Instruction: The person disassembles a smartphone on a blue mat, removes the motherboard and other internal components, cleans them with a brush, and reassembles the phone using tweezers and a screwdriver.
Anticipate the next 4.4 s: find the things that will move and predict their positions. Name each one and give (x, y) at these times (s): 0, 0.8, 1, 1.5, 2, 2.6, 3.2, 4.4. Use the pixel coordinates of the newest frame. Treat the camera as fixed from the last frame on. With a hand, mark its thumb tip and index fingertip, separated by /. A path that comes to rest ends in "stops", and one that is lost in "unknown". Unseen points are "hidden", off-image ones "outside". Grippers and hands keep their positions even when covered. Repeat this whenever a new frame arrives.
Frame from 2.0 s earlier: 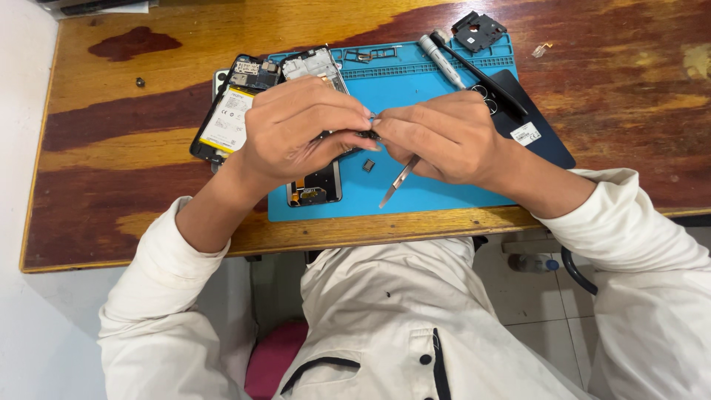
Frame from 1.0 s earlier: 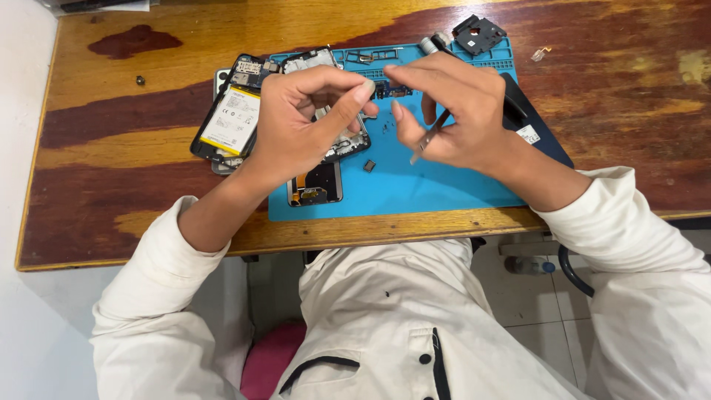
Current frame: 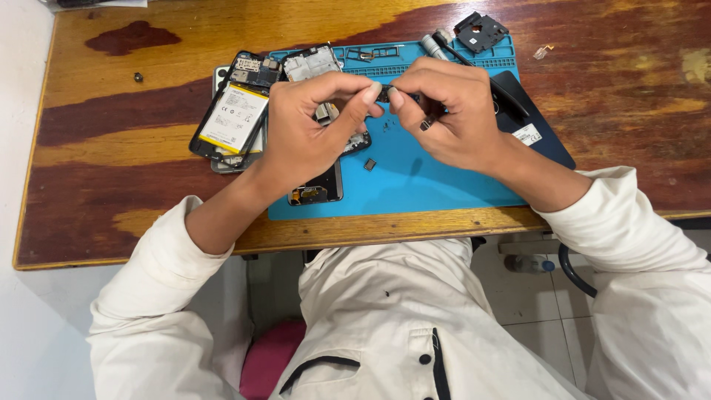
right hand: (393, 94)/(390, 96) (395, 87)/(394, 93) (394, 89)/(393, 94) (391, 95)/(395, 91) (393, 97)/(398, 96) (395, 96)/(397, 108) stops

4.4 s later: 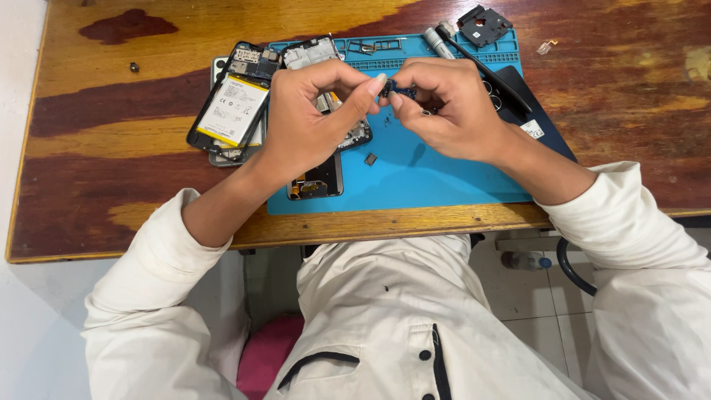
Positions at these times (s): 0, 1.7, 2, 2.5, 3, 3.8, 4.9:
small blue circuit board: (396, 90) (365, 67) (365, 55) (360, 53) (347, 60) (344, 29) (335, 41)
metal tweezers: (431, 111) hidden (493, 38) (495, 35) (470, 15) (415, 59) (422, 64)
black cleaning brush: (484, 69) (484, 69) (489, 69) (490, 44) (463, 10) (415, 56) (460, 54)
left hand: (378, 89)/(375, 93) (351, 56)/(358, 65) (346, 52)/(348, 64) (344, 47)/(359, 39) (349, 41)/(356, 44) (333, 32)/(345, 27) (329, 45)/(342, 57)

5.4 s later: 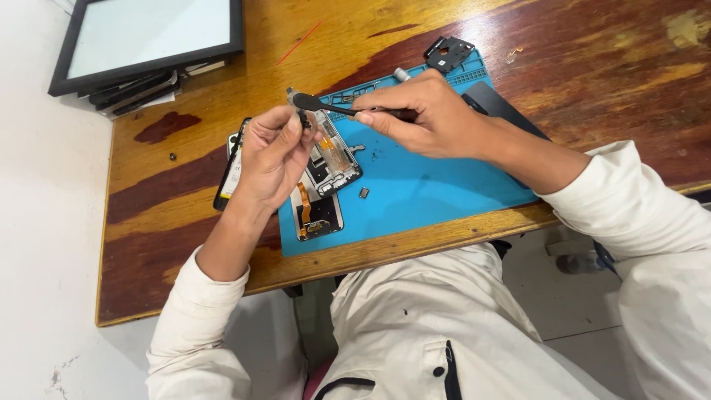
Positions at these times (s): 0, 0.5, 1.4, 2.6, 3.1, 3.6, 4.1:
small blue circuit board: (298, 108) (300, 107) (304, 104) (307, 98) (308, 95) (320, 106) (326, 108)
black cleaning brush: (358, 112) (365, 111) (355, 104) (366, 91) (367, 84) (366, 110) (412, 99)
left hand: (298, 115)/(308, 119) (300, 112)/(310, 107) (304, 116)/(309, 102) (300, 113)/(305, 100) (301, 107)/(308, 95) (317, 114)/(322, 102) (329, 106)/(328, 100)
right hand: (365, 118)/(357, 113) (374, 107)/(372, 128) (369, 110)/(365, 121) (377, 101)/(375, 97) (378, 88)/(374, 89) (363, 116)/(370, 116) (398, 106)/(413, 95)

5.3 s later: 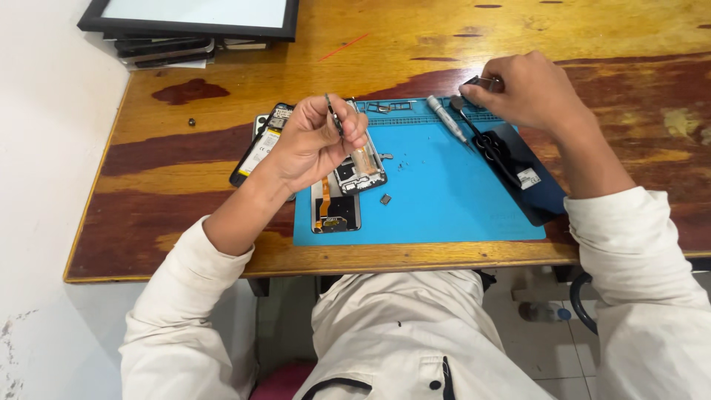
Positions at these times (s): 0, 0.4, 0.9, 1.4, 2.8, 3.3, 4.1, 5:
small blue circuit board: (334, 116) (339, 103) (386, 141) (386, 155) (366, 185) stops
metal tweezers: (492, 82) (434, 109) (430, 160) (426, 170) (394, 192) (391, 193) (390, 190) (390, 196)
left hand: (344, 115)/(353, 109) (347, 104)/(356, 98) (388, 139)/(388, 133) (375, 137)/(377, 129) (354, 188)/(360, 180) (351, 189)/(359, 181) (353, 198)/(360, 180) (360, 194)/(355, 178)
right hand: (459, 90)/(482, 87) (418, 117)/(429, 105) (396, 151)/(390, 137) (394, 164)/(394, 152) (389, 195)/(381, 185) (387, 195)/(378, 185) (387, 191)/(377, 182) (398, 197)/(376, 187)

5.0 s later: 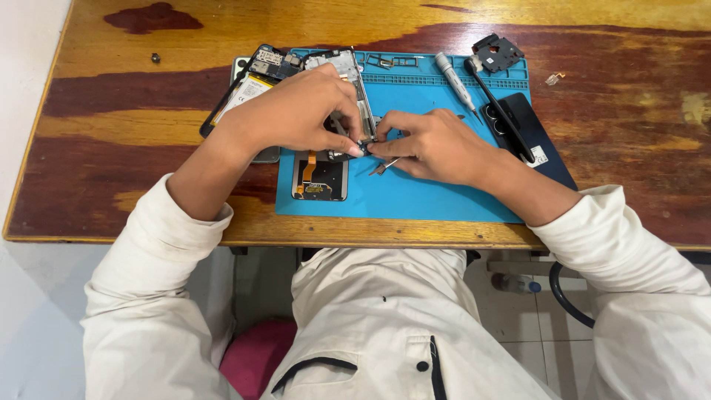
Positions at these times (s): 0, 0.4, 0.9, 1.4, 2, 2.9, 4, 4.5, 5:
small blue circuit board: (363, 147) (358, 150) (358, 151) (358, 152) (357, 154) (353, 156) (421, 88) (409, 105) (402, 116)
metal tweezers: (388, 164) (384, 165) (385, 163) (385, 169) (385, 170) (386, 166) (444, 79) (438, 98) (432, 116)
phone midframe with orange flex cable: (341, 103) (341, 103) (341, 103) (341, 103) (341, 103) (347, 114) (373, 58) (375, 92) (359, 113)
left hand: (355, 159)/(352, 141) (349, 166)/(351, 145) (349, 164)/(351, 144) (351, 166)/(349, 145) (349, 167)/(348, 147) (375, 88)/(354, 54) outside/(322, 0) (393, 94)/(383, 41) (396, 105)/(376, 83)
right hand: (396, 166)/(373, 154) (375, 164)/(377, 153) (386, 166)/(370, 155) (381, 170)/(373, 157) (380, 172)/(370, 161) (373, 168)/(366, 143) (413, 80)/(414, 49) (405, 111)/(406, 76) (405, 114)/(394, 80)

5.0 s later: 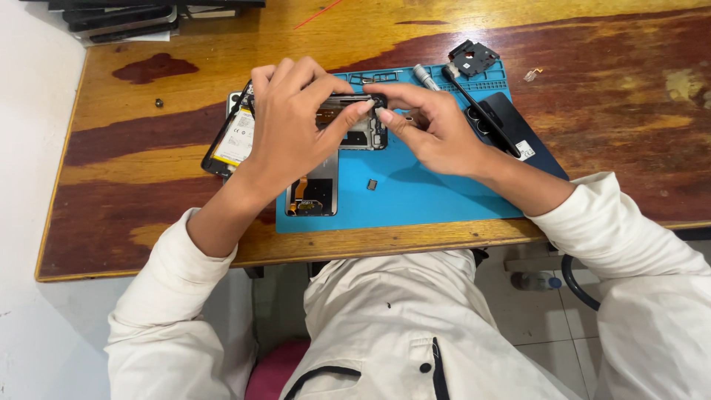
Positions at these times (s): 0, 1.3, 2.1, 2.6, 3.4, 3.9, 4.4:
small blue circuit board: (379, 119) (386, 120) (390, 83) (361, 115) (360, 119) (340, 98) (320, 74)
metal tweezers: (409, 116) (413, 106) (433, 102) (414, 97) (409, 104) (421, 94) (401, 100)
phone midframe with orange flex cable: (330, 120) (336, 125) (337, 42) (323, 61) (324, 65) (299, 49) (276, 37)
left hand: (370, 109)/(349, 92) (375, 119)/(351, 99) (371, 97)/(352, 89) (360, 98)/(352, 83) (362, 100)/(348, 79) (344, 82)/(324, 58) (318, 63)/(295, 32)
right hand: (382, 117)/(368, 87) (389, 110)/(373, 94) (408, 77)/(404, 78) (379, 115)/(378, 102) (379, 124)/(380, 113) (388, 94)/(385, 97) (395, 108)/(389, 96)

